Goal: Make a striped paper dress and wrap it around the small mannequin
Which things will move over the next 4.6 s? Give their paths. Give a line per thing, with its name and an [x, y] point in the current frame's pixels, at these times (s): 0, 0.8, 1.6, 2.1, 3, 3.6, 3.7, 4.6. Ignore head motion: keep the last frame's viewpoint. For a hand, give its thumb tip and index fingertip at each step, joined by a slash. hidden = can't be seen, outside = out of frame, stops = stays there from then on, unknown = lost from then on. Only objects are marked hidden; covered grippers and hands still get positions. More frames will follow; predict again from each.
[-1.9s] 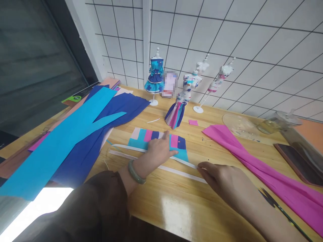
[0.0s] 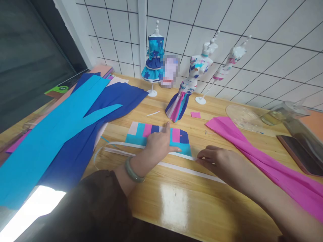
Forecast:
right hand: [200, 159]/[200, 163] [196, 177]/[195, 189] [198, 153]/[207, 161] [196, 154]/[202, 161] [197, 162]/[204, 168] [202, 184]/[194, 190] [200, 186]/[192, 191] [199, 155]/[209, 162]

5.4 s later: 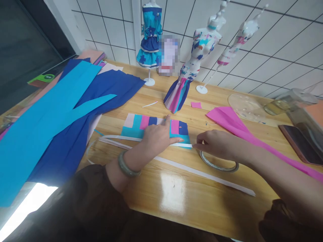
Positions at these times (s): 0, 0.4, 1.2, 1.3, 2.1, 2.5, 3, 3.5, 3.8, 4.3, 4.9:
striped paper panel with turquoise band: [156, 130] [156, 131] [156, 130] [156, 130] [157, 130] [158, 131] [158, 130] [161, 130] [160, 129] [180, 133] [182, 136]
roll of white double-sided tape: [219, 158] [219, 160] [216, 162] [216, 162] [214, 161] [213, 160] [216, 158] [219, 152] [221, 151] [251, 167] [246, 172]
left hand: [183, 141]/[169, 115] [182, 143]/[169, 116] [181, 144]/[169, 118] [180, 144]/[169, 118] [172, 131]/[163, 114] [164, 121]/[159, 115] [170, 128]/[174, 117] [164, 112]/[167, 99] [156, 104]/[156, 90] [174, 123]/[178, 112] [184, 150]/[198, 144]
right hand: [196, 144]/[201, 149] [194, 146]/[201, 151] [193, 147]/[201, 151] [192, 147]/[201, 151] [192, 148]/[202, 151] [190, 148]/[199, 152] [194, 144]/[201, 150] [199, 141]/[211, 149] [201, 140]/[216, 149] [224, 150]/[236, 159] [220, 156]/[228, 162]

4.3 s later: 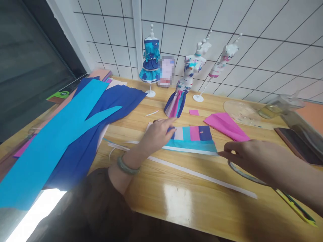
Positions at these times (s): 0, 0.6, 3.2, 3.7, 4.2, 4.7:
left hand: [174, 129]/[178, 119] [186, 154]/[198, 148] [181, 152]/[192, 140] [181, 152]/[192, 140] [181, 152]/[193, 138] [182, 153]/[194, 138]
right hand: [222, 153]/[234, 160] [221, 159]/[228, 165] unknown

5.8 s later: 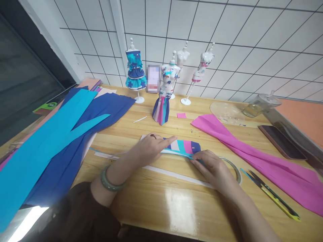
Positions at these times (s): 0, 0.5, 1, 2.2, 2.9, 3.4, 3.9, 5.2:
striped paper panel with turquoise band: [171, 147] [160, 156] [163, 174] [160, 178] [159, 179] [159, 179] [158, 171] [157, 166]
right hand: [194, 161]/[192, 161] [197, 167]/[192, 169] [197, 166]/[193, 174] [198, 173]/[203, 184] [195, 171]/[197, 177] [195, 172]/[199, 183] [198, 167]/[201, 172] [186, 154]/[185, 159]

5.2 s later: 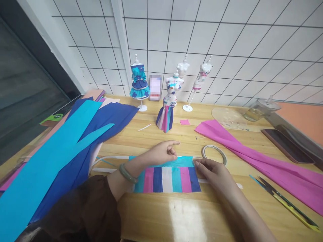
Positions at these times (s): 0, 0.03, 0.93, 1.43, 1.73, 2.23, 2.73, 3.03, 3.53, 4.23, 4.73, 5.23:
left hand: [177, 159]/[180, 143] [177, 159]/[180, 143] [175, 159]/[180, 146] [175, 160]/[181, 148] [174, 160]/[180, 149] [174, 161]/[180, 151] [174, 163]/[180, 153] [174, 163]/[180, 153] [174, 163]/[180, 153] [173, 162]/[179, 153] [173, 159]/[179, 151] [176, 160]/[181, 152]
right hand: [194, 162]/[193, 167] [194, 161]/[193, 166] [193, 162]/[192, 168] [193, 165]/[193, 170] [193, 166]/[192, 171] [193, 168]/[192, 172] [192, 167]/[193, 174] [192, 161]/[189, 165] [188, 161]/[188, 167] [191, 162]/[190, 167] [198, 156]/[196, 156] [194, 155]/[188, 155]

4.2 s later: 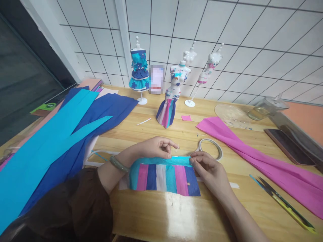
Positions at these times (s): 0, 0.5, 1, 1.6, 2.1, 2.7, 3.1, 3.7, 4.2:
left hand: [173, 159]/[179, 150] [172, 156]/[179, 148] [175, 157]/[181, 149] [173, 168]/[183, 151] [171, 165]/[180, 148] [180, 161]/[184, 144] [182, 163]/[185, 144] [178, 160]/[181, 141] [176, 160]/[182, 145]
right hand: [191, 160]/[190, 165] [199, 154]/[197, 154] [195, 153]/[188, 153] [191, 158]/[193, 167] [193, 157]/[195, 164] [191, 158]/[194, 167] [190, 158]/[195, 167] [199, 153]/[193, 158] [194, 158]/[191, 153]

